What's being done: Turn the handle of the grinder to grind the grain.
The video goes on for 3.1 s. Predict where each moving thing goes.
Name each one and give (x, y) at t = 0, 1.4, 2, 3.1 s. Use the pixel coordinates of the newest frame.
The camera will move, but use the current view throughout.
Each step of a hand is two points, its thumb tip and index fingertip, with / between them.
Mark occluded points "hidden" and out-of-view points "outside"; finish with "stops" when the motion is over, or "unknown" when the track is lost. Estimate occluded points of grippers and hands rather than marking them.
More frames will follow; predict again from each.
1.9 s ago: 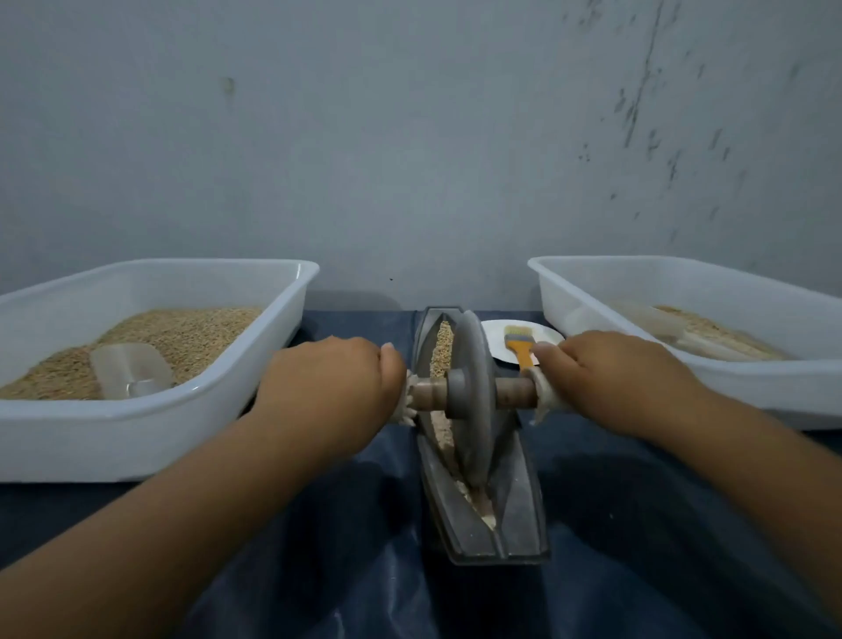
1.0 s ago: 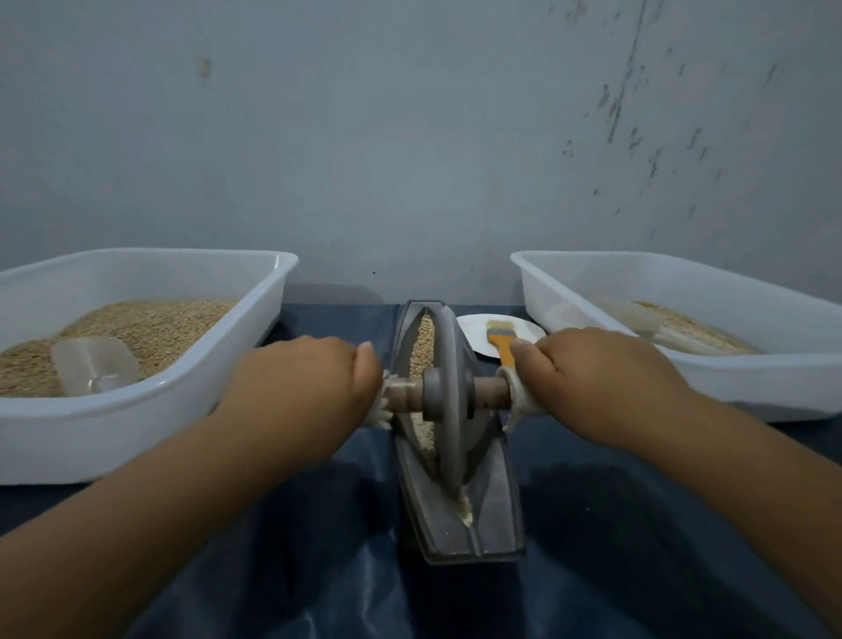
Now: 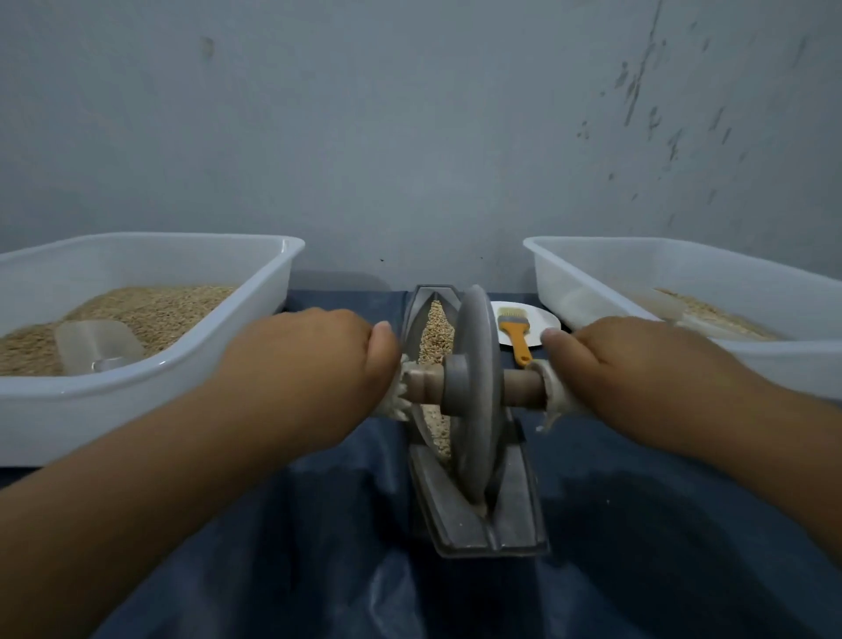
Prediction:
metal grinding wheel with wooden axle handle: (478, 387) (444, 306) (487, 384) (459, 340)
left hand: (354, 373)/(349, 353) (378, 285)/(375, 264) (384, 333)/(319, 362) (386, 318)/(384, 281)
right hand: (548, 327)/(587, 385) (500, 256)/(517, 302) (564, 315)/(609, 386) (531, 291)/(530, 322)

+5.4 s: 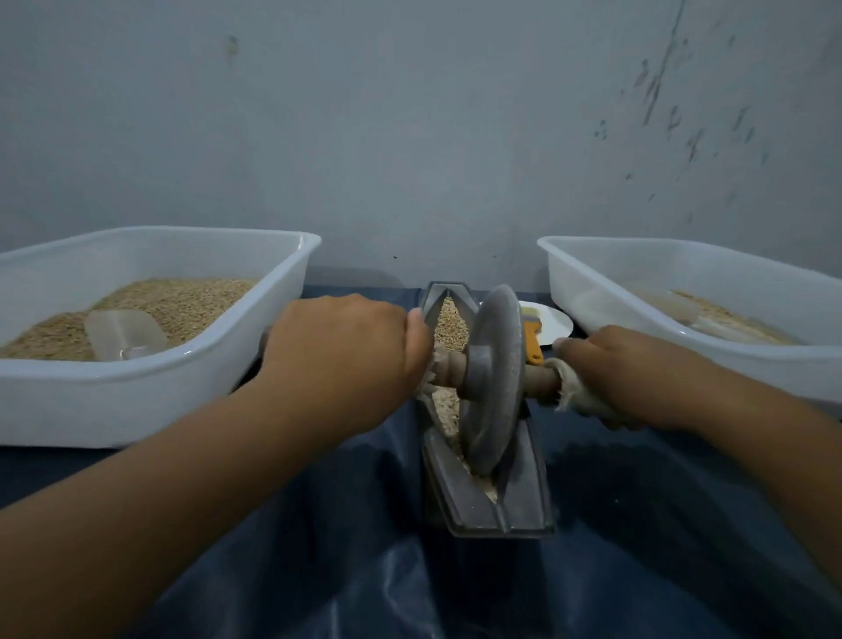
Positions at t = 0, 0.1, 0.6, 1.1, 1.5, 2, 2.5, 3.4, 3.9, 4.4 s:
metal grinding wheel with wooden axle handle: (493, 375) (479, 364) (477, 370) (464, 337) (474, 381) (472, 342) (468, 356) (474, 347) (468, 375) (465, 335)
left hand: (417, 344)/(393, 320) (379, 347)/(385, 309) (370, 366)/(391, 317) (368, 321)/(382, 276) (314, 416)/(359, 337) (375, 313)/(391, 280) (392, 311)/(366, 339) (375, 327)/(394, 278) (352, 394)/(379, 324) (371, 322)/(385, 283)
right hand: (557, 338)/(580, 388) (553, 318)/(583, 360) (555, 318)/(584, 351) (539, 288)/(549, 336) (564, 318)/(598, 368) (531, 325)/(541, 323) (528, 306)/(543, 327) (541, 322)/(551, 335) (541, 308)/(576, 354) (531, 289)/(544, 337)

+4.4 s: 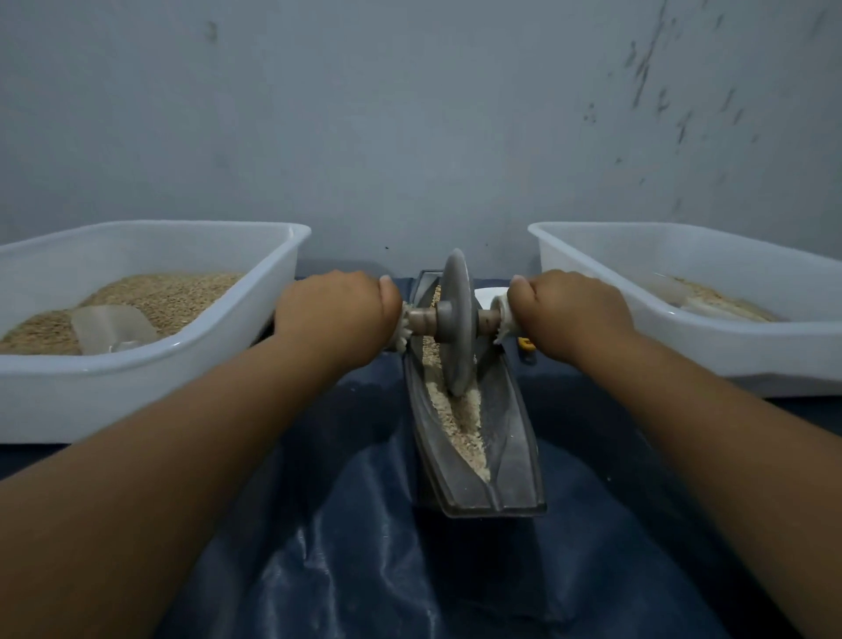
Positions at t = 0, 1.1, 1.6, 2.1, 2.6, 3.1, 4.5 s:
metal grinding wheel with wooden axle handle: (457, 321) (465, 360) (453, 322) (467, 353) (467, 363) (462, 353) (467, 363)
left hand: (362, 310)/(376, 271) (397, 339)/(383, 345) (360, 309)/(380, 261) (392, 329)/(378, 303) (386, 323)/(360, 373) (381, 331)/(360, 355) (383, 331)/(358, 360)
right hand: (521, 273)/(535, 321) (527, 296)/(560, 341) (513, 266)/(519, 310) (528, 300)/(558, 337) (536, 299)/(569, 356) (531, 300)/(552, 346) (529, 312)/(576, 339)

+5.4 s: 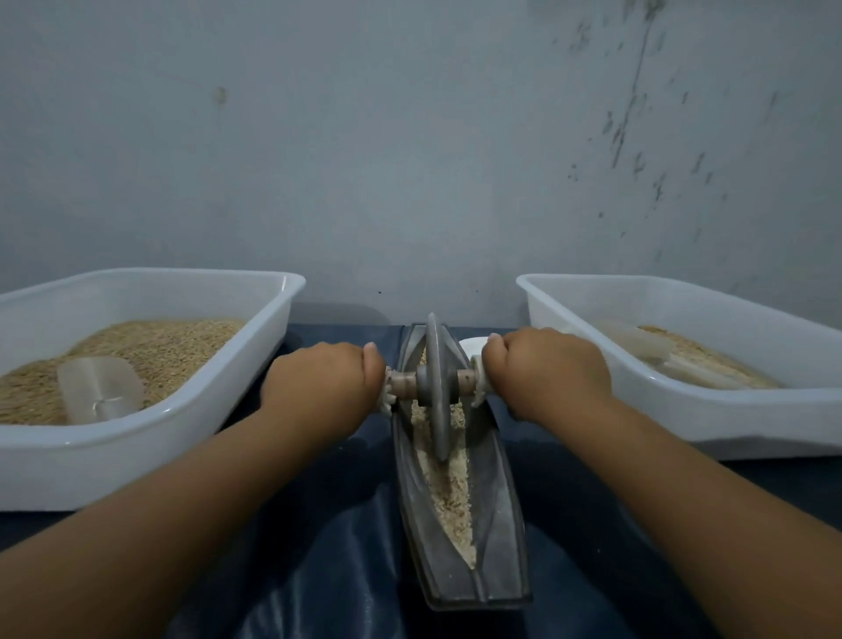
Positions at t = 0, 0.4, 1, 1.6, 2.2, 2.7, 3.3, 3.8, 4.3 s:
metal grinding wheel with wooden axle handle: (437, 385) (460, 409) (459, 422) (452, 402) (436, 375) (440, 369) (450, 387) (443, 369) (463, 421)
left hand: (351, 377)/(369, 330) (367, 377)/(372, 352) (358, 412)/(357, 390) (376, 384)/(379, 352) (358, 364)/(368, 329) (360, 354)/(368, 339) (360, 371)/(370, 355) (358, 356)/(366, 336) (383, 389)/(386, 372)
right hand: (513, 365)/(520, 354) (521, 388)/(534, 396) (521, 370)/(555, 414) (515, 362)/(526, 390) (493, 326)/(509, 364) (498, 325)/(508, 362) (511, 352)/(518, 372) (498, 325)/(514, 367) (520, 379)/(539, 413)

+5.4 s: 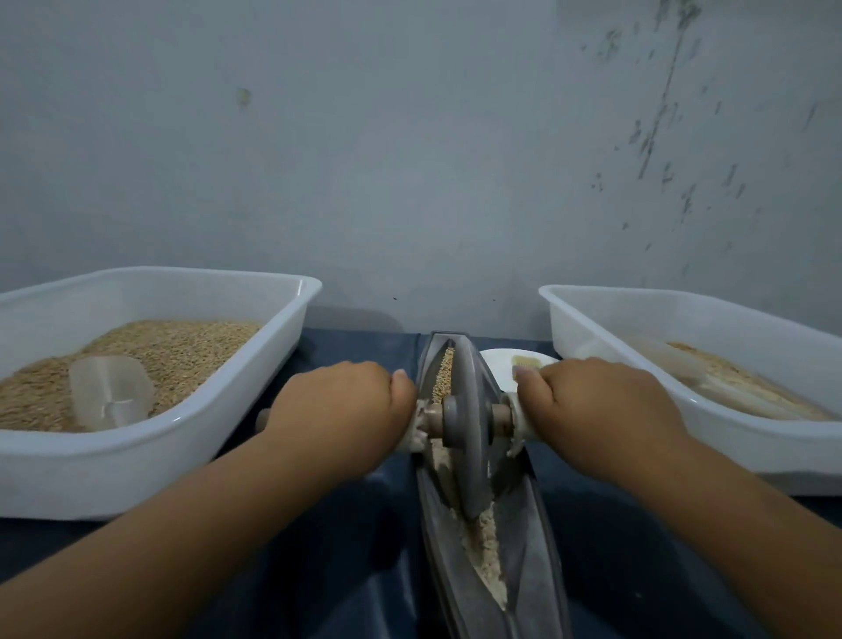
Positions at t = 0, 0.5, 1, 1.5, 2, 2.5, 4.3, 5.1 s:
metal grinding wheel with wooden axle handle: (470, 422) (457, 376) (475, 439) (476, 404) (476, 427) (483, 439) (472, 422) (470, 427)
left hand: (367, 423)/(388, 374) (385, 360)/(392, 329) (379, 426)/(389, 387) (400, 371)/(401, 361) (386, 397)/(397, 367) (379, 417)/(404, 373) (384, 394)/(398, 361) (371, 417)/(403, 353)
right hand: (522, 361)/(555, 407) (508, 326)/(530, 374) (529, 373)/(570, 424) (528, 363)/(545, 409) (542, 373)/(566, 421) (549, 380)/(581, 422) (538, 362)/(561, 415) (540, 381)/(553, 394)

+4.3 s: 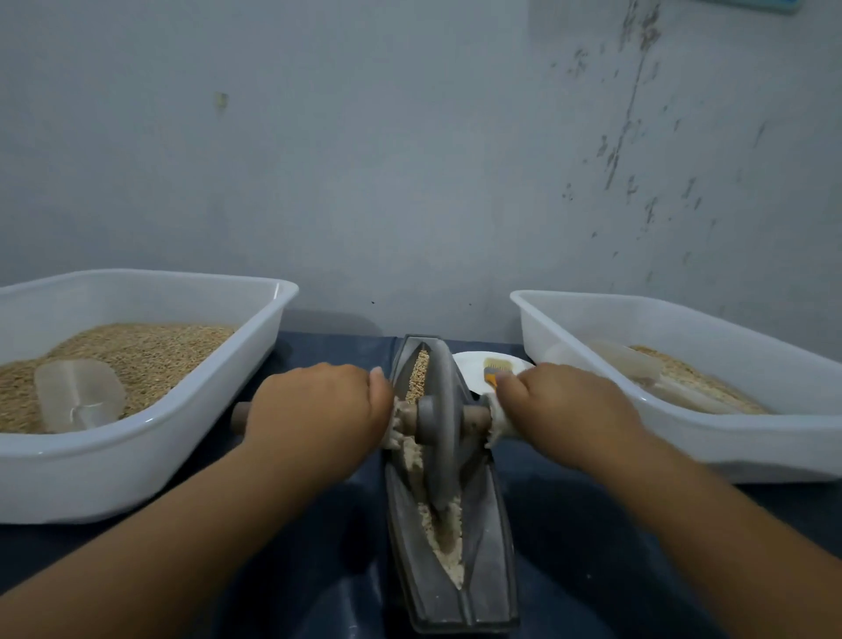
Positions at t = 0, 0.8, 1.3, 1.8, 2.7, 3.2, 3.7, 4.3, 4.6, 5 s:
metal grinding wheel with wooden axle handle: (441, 420) (439, 425) (451, 439) (422, 400) (428, 401) (439, 431) (448, 441) (432, 391) (458, 449) (437, 387)
left hand: (357, 395)/(371, 363) (344, 417)/(376, 355) (403, 408)/(387, 390) (270, 471)/(297, 388) (334, 415)/(345, 339) (323, 427)/(348, 359) (315, 452)/(346, 384) (331, 388)/(352, 331) (337, 434)/(273, 424) (343, 371)/(354, 327)
right hand: (502, 363)/(524, 413) (505, 381)/(517, 393) (516, 386)/(547, 439) (515, 403)/(515, 375) (496, 349)/(520, 389) (515, 383)/(539, 400) (518, 382)/(555, 434) (507, 339)/(518, 385) (540, 389)/(570, 440) (509, 340)/(518, 382)

